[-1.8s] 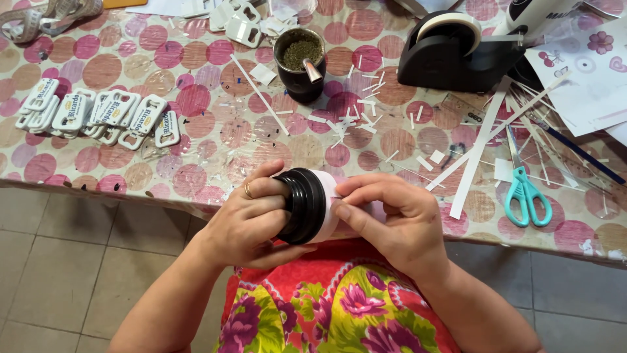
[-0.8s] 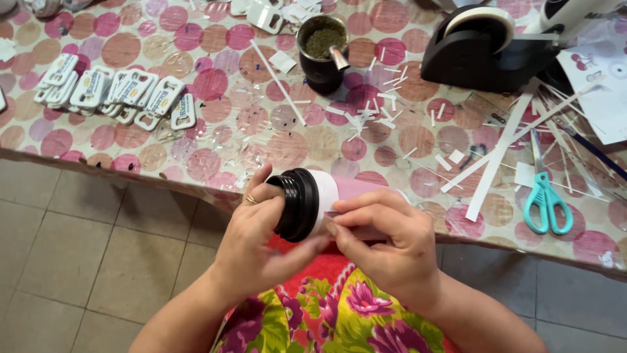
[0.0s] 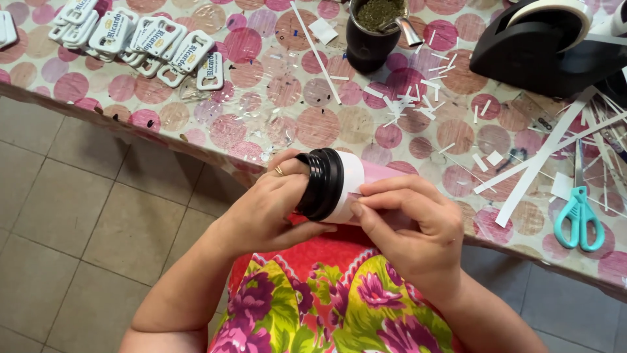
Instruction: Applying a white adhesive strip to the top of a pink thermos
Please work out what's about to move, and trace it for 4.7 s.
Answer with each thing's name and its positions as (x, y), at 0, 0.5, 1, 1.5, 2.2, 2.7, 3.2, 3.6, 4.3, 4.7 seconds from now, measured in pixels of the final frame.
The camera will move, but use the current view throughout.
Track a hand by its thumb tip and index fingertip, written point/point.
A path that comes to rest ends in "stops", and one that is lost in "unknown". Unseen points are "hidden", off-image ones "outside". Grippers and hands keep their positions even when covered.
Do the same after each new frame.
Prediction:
pink thermos with black neck: (361, 190) (374, 183) (442, 165) (452, 156) (460, 138) (468, 129) (479, 123) (483, 124) (478, 140) (480, 147)
white adhesive strip: (351, 184) (376, 177) (437, 162) (451, 154) (493, 132) (521, 116) (535, 108) (531, 96) (503, 120) (481, 132)
left hand: (329, 226)/(309, 204) (343, 223)/(331, 189) (403, 187)/(392, 163) (417, 174)/(402, 149) (397, 141)/(414, 111) (415, 133)/(424, 96) (439, 108)/(443, 85) (444, 131)/(447, 86) (458, 161)/(431, 116) (458, 171)/(413, 132)
right hand: (357, 204)/(362, 203) (384, 176)/(392, 178) (467, 136)/(467, 135) (501, 128)/(506, 128) (586, 117)/(591, 122) (621, 100)/outside outside outside (563, 90)/(565, 89) (527, 99)/(527, 100)

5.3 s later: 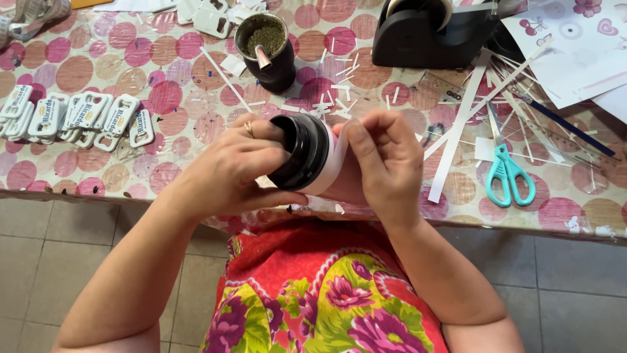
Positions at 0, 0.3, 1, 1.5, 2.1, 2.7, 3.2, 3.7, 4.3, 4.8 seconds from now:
pink thermos with black neck: (328, 165) (324, 164) (312, 176) (313, 184) (310, 183) (306, 183) (313, 186) (314, 185) (309, 187) (303, 185)
white adhesive strip: (334, 163) (326, 165) (317, 173) (318, 180) (314, 177) (305, 177) (294, 181) (295, 180) (295, 183) (289, 179)
left hand: (300, 201)/(265, 179) (290, 199)/(285, 146) (309, 199)/(267, 185) (300, 223)/(259, 206) (295, 216)/(267, 210) (292, 214)/(244, 216) (281, 219)/(231, 214) (285, 219)/(233, 212) (282, 221)/(236, 216) (283, 205)/(240, 210)
right hand: (354, 129)/(359, 131) (354, 145)/(359, 143) (338, 161)/(344, 161) (332, 184)/(338, 183) (325, 186)/(332, 184) (308, 202)/(319, 193) (301, 210)/(316, 197) (306, 205)/(308, 200) (296, 207)/(314, 201) (307, 178)/(314, 175)

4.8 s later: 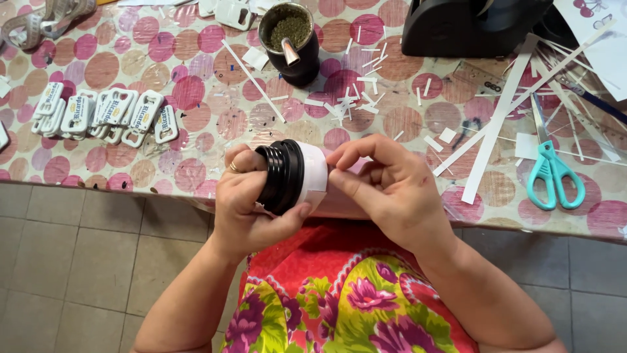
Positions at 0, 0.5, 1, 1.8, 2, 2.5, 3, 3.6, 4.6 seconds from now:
pink thermos with black neck: (329, 183) (337, 178) (334, 175) (338, 173) (330, 178) (416, 159) outside outside outside
white adhesive strip: (315, 176) (320, 172) (322, 167) (323, 156) (316, 163) (414, 124) outside outside outside
left hand: (308, 203)/(263, 208) (314, 194)/(272, 203) (317, 191)/(274, 197) (316, 172)/(268, 181) (309, 179)/(260, 188) (404, 127)/(367, 126) outside outside outside
right hand: (334, 176)/(342, 174) (330, 186)/(344, 157) (326, 179)/(341, 157) (356, 155)/(357, 143) (364, 152)/(365, 136) outside outside outside (600, 0)/(592, 6)

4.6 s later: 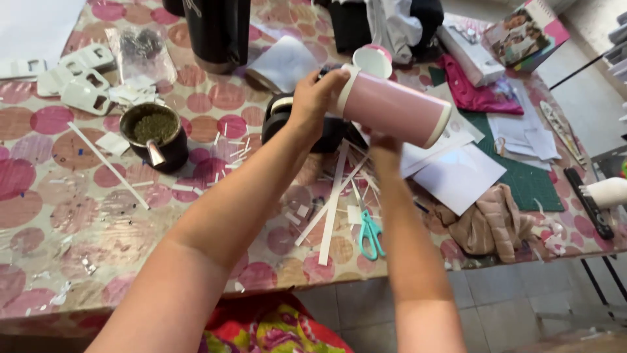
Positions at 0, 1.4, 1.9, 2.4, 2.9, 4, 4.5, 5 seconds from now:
pink thermos with black neck: (387, 106) (352, 201) (347, 218) (336, 199) (338, 201) (289, 228) (268, 228) (266, 229)
white adhesive strip: (347, 89) (341, 186) (338, 195) (329, 180) (330, 181) (295, 193) (276, 197) (271, 198)
left hand: (348, 75)/(342, 80) (346, 191)/(302, 180) (330, 202)/(301, 192) (324, 190)/(301, 186) (323, 194)/(307, 189) (275, 214)/(263, 139) (285, 219)/(259, 149) (281, 217)/(259, 150)
right hand: (371, 125)/(369, 127) (356, 185)/(360, 181) (345, 180)/(350, 168) (318, 211)/(335, 183) (321, 217)/(316, 199) (296, 243)/(298, 193) (317, 206)/(314, 174) (307, 197)/(304, 174)

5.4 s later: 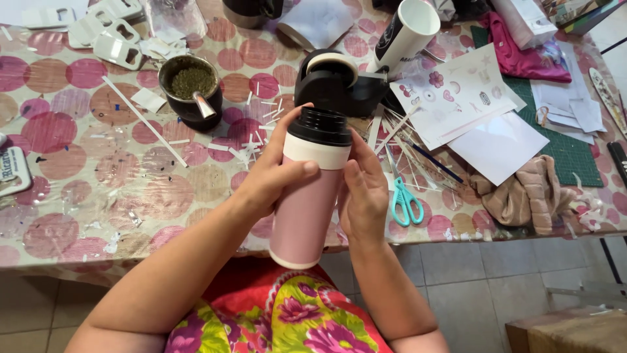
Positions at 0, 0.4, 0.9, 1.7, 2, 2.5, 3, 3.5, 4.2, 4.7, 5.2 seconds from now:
pink thermos with black neck: (309, 189) (307, 194) (307, 195) (314, 179) (315, 179) (316, 178) (306, 178) (306, 178) (302, 179) (296, 186) (295, 188)
white adhesive strip: (316, 153) (315, 158) (314, 161) (321, 149) (323, 149) (323, 148) (311, 150) (311, 149) (307, 151) (304, 154) (302, 155)
left hand: (320, 167)/(309, 104) (307, 171)/(310, 109) (311, 177)/(311, 111) (330, 171)/(289, 109) (317, 150)/(305, 111) (318, 147)/(309, 110) (320, 156)/(308, 116) (316, 154)/(309, 123) (302, 147)/(308, 134) (286, 142)/(310, 149) (281, 142)/(310, 146)
right hand: (354, 159)/(351, 131) (344, 164)/(351, 133) (350, 165)/(352, 138) (359, 153)/(350, 132) (361, 150)/(346, 134) (360, 153)/(347, 141) (344, 153)/(341, 136) (346, 152)/(341, 135) (340, 149)/(341, 130) (332, 152)/(337, 130) (330, 150)/(333, 133)

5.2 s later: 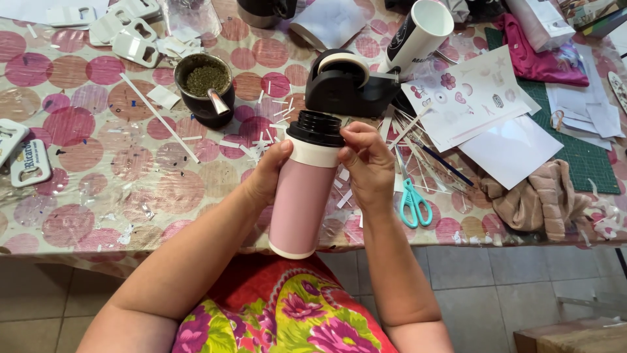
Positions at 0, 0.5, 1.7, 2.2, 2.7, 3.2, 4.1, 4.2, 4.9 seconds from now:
pink thermos with black neck: (306, 186) (301, 186) (346, 175) (353, 174) (358, 182) (349, 168) (356, 173) stops
white adhesive strip: (313, 154) (311, 153) (355, 145) (365, 146) (369, 154) (359, 138) (366, 142) stops
left hand: (293, 140)/(321, 146) (288, 137)/(319, 141) (327, 138)/(332, 118) (347, 145)/(346, 120) (372, 179)/(343, 134) (366, 165)/(327, 121) (369, 178)/(339, 123) (371, 180)/(340, 124) (371, 183)/(341, 127)
right hand: (342, 150)/(345, 134) (341, 152)/(342, 132) (388, 147)/(382, 125) (394, 151)/(383, 126) (386, 154)/(382, 136) (388, 154)/(383, 137) (396, 150)/(380, 151) (398, 150)/(383, 151) (387, 155)/(388, 139)

